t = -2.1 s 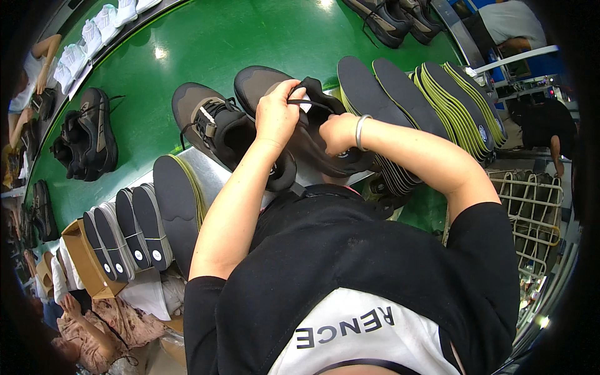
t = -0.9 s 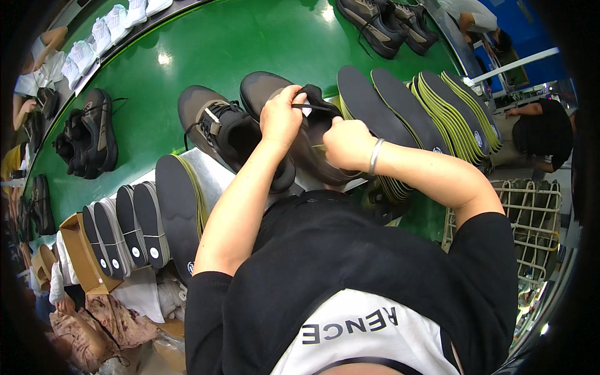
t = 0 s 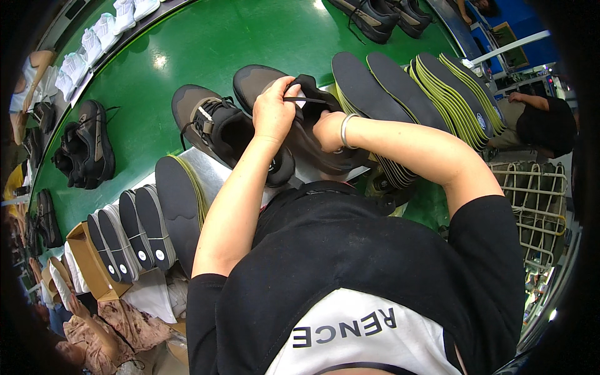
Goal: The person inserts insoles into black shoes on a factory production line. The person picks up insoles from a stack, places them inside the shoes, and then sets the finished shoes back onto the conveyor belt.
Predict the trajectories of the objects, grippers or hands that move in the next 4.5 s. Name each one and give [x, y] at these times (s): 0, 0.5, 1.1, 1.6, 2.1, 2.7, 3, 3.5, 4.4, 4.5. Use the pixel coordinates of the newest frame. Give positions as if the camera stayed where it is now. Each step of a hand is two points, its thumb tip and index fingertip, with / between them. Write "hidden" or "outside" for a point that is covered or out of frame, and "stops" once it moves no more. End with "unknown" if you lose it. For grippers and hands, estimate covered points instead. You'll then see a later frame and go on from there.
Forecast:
black and brown shoe: [296, 120] [295, 115] [295, 106] [306, 118] [301, 120] [299, 120] [297, 119] [294, 120] [301, 124] [301, 126]
black insole with logo: [312, 116] hidden hidden hidden hidden hidden hidden hidden [331, 142] [330, 143]
left hand: [297, 86]/[292, 79] [296, 89]/[291, 81] [287, 92]/[282, 84] [299, 104]/[295, 96] [301, 103]/[299, 96] [306, 101]/[301, 94] [306, 104]/[300, 96] [305, 105]/[299, 96] [306, 98]/[301, 90] [306, 97]/[300, 90]
right hand: [330, 147]/[331, 139] [309, 136]/[311, 134] [264, 123]/[264, 119] [277, 132]/[274, 129] [288, 136]/[281, 135] [296, 126]/[292, 124] [289, 130]/[287, 126] [288, 135]/[286, 130] [351, 187]/[351, 169] [349, 179]/[352, 171]

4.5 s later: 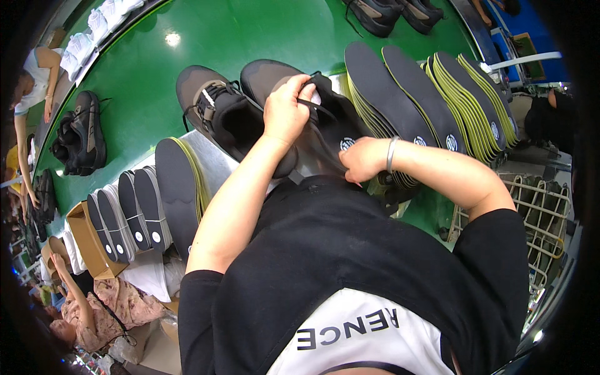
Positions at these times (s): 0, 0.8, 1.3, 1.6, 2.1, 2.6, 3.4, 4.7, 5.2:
black and brown shoe: [306, 114] [307, 113] [309, 114] [315, 115] [315, 117] [315, 116] [306, 101] [186, 50] [186, 50]
black insole with logo: [336, 134] [327, 120] [331, 122] [334, 138] [334, 138] [334, 138] [334, 138] hidden hidden
black and brown shoe: [371, 14] [371, 14] [371, 14] [371, 14] [371, 14] [371, 14] [371, 14] [371, 14] [357, 3]
black and brown shoe: [419, 13] [419, 13] [419, 13] [419, 13] [419, 13] [419, 13] [419, 13] [419, 13] outside
left hand: [313, 84]/[308, 76] [315, 86]/[309, 77] [313, 83]/[311, 76] [316, 83]/[315, 78] [317, 101]/[304, 74] [311, 103]/[305, 75] [309, 116]/[305, 76] [149, 24]/[140, 18] unknown
right hand: [352, 173]/[356, 165] [336, 142]/[337, 141] [338, 143]/[337, 142] [324, 89]/[327, 75] [317, 85]/[313, 82] [315, 84]/[311, 82] [348, 122]/[344, 91] [351, 26]/[352, 12] [396, 22]/[399, 12]

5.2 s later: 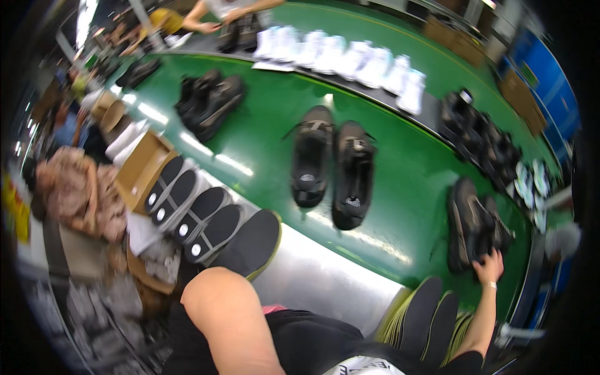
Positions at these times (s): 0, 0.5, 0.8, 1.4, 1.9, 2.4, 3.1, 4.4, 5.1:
black and brown shoe: [466, 225] [469, 221] [479, 220] [344, 284] [338, 291] [330, 290] [333, 289] [334, 321] [334, 321]
black and brown shoe: [497, 228] [496, 217] [498, 205] [387, 236] [390, 290] [382, 290] [369, 296] stops
right hand: [475, 266]/[483, 260] [477, 261]/[484, 258] [499, 221]/[497, 224] [390, 329]/[405, 320] [340, 354]/[364, 344] [322, 347]/[341, 330] [323, 346]/[340, 330] outside outside

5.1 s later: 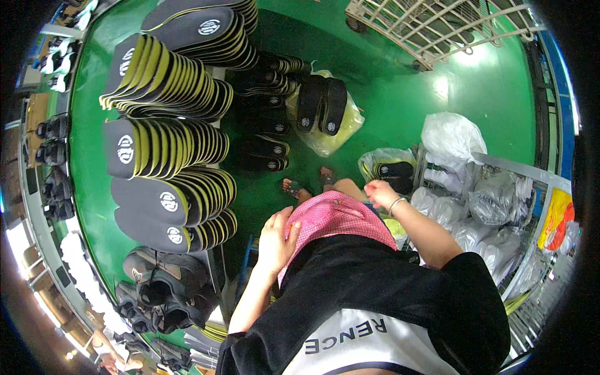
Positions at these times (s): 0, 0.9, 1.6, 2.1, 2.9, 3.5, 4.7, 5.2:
left hand: [300, 226]/[291, 210] [327, 202]/[320, 204] [310, 114]/[295, 113] [316, 117]/[297, 121] [312, 121]/[309, 122] [314, 128]/[310, 126] [315, 139]/[311, 136] [313, 115]/[306, 117]
right hand: [364, 187]/[364, 189] [394, 178]/[394, 179] [384, 199]/[382, 193] [385, 194]/[384, 186] [384, 200]/[383, 191] [380, 199]/[381, 193] [325, 108]/[328, 101] [339, 166]/[338, 158]

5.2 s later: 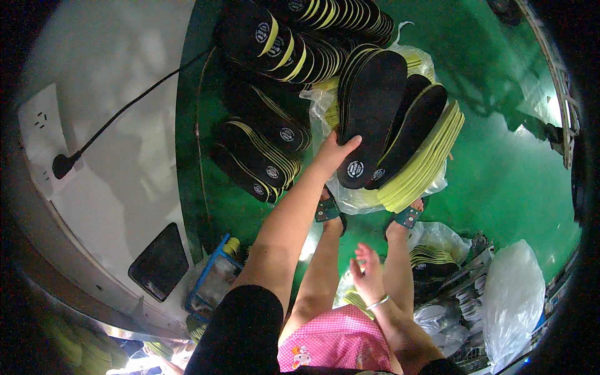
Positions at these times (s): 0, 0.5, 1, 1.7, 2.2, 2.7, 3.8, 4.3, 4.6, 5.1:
stack of black and yellow insoles: [248, 26] [245, 30] [250, 31] [397, 290] outside outside outside outside outside [144, 358]
left hand: [360, 140]/[349, 127] [242, 37]/[256, 60] [264, 31]/[266, 44] [348, 355]/[349, 286] outside outside outside outside outside [145, 363]/[143, 356]
right hand: [352, 262]/[360, 245] [346, 288]/[352, 275] [349, 286]/[354, 276] [432, 313]/[434, 243] unknown

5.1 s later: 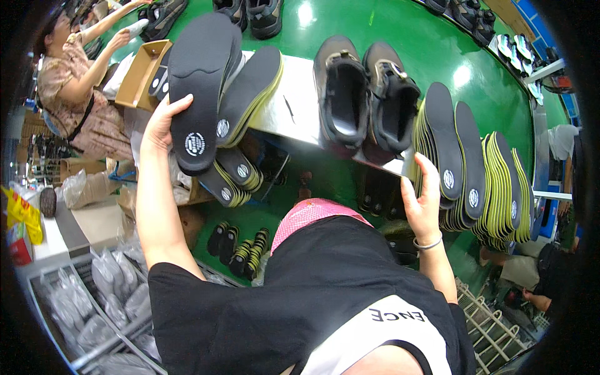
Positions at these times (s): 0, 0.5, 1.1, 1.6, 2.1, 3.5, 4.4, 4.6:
black and brown shoe: [389, 101] [395, 96] [402, 89] [416, 42] stops
stack of black and yellow insoles: [202, 92] [216, 81] [217, 62] stops
black insole with yellow edge: hidden hidden [202, 33] [374, 51] [399, 88] [372, 79] [372, 69] [367, 60]
left hand: [192, 95]/[197, 85] [204, 79]/[192, 72] [197, 46]/[174, 42] [404, 146]/[405, 129] [326, 104]/[307, 77] [365, 80]/[366, 66] [365, 64]/[362, 50] [361, 45]/[363, 40]
right hand: [404, 181]/[419, 156] [395, 164]/[401, 146] [408, 142]/[417, 129] [383, 112]/[409, 69] [416, 127]/[428, 121] [396, 67]/[399, 55] [382, 84]/[401, 55] [374, 113]/[395, 76]

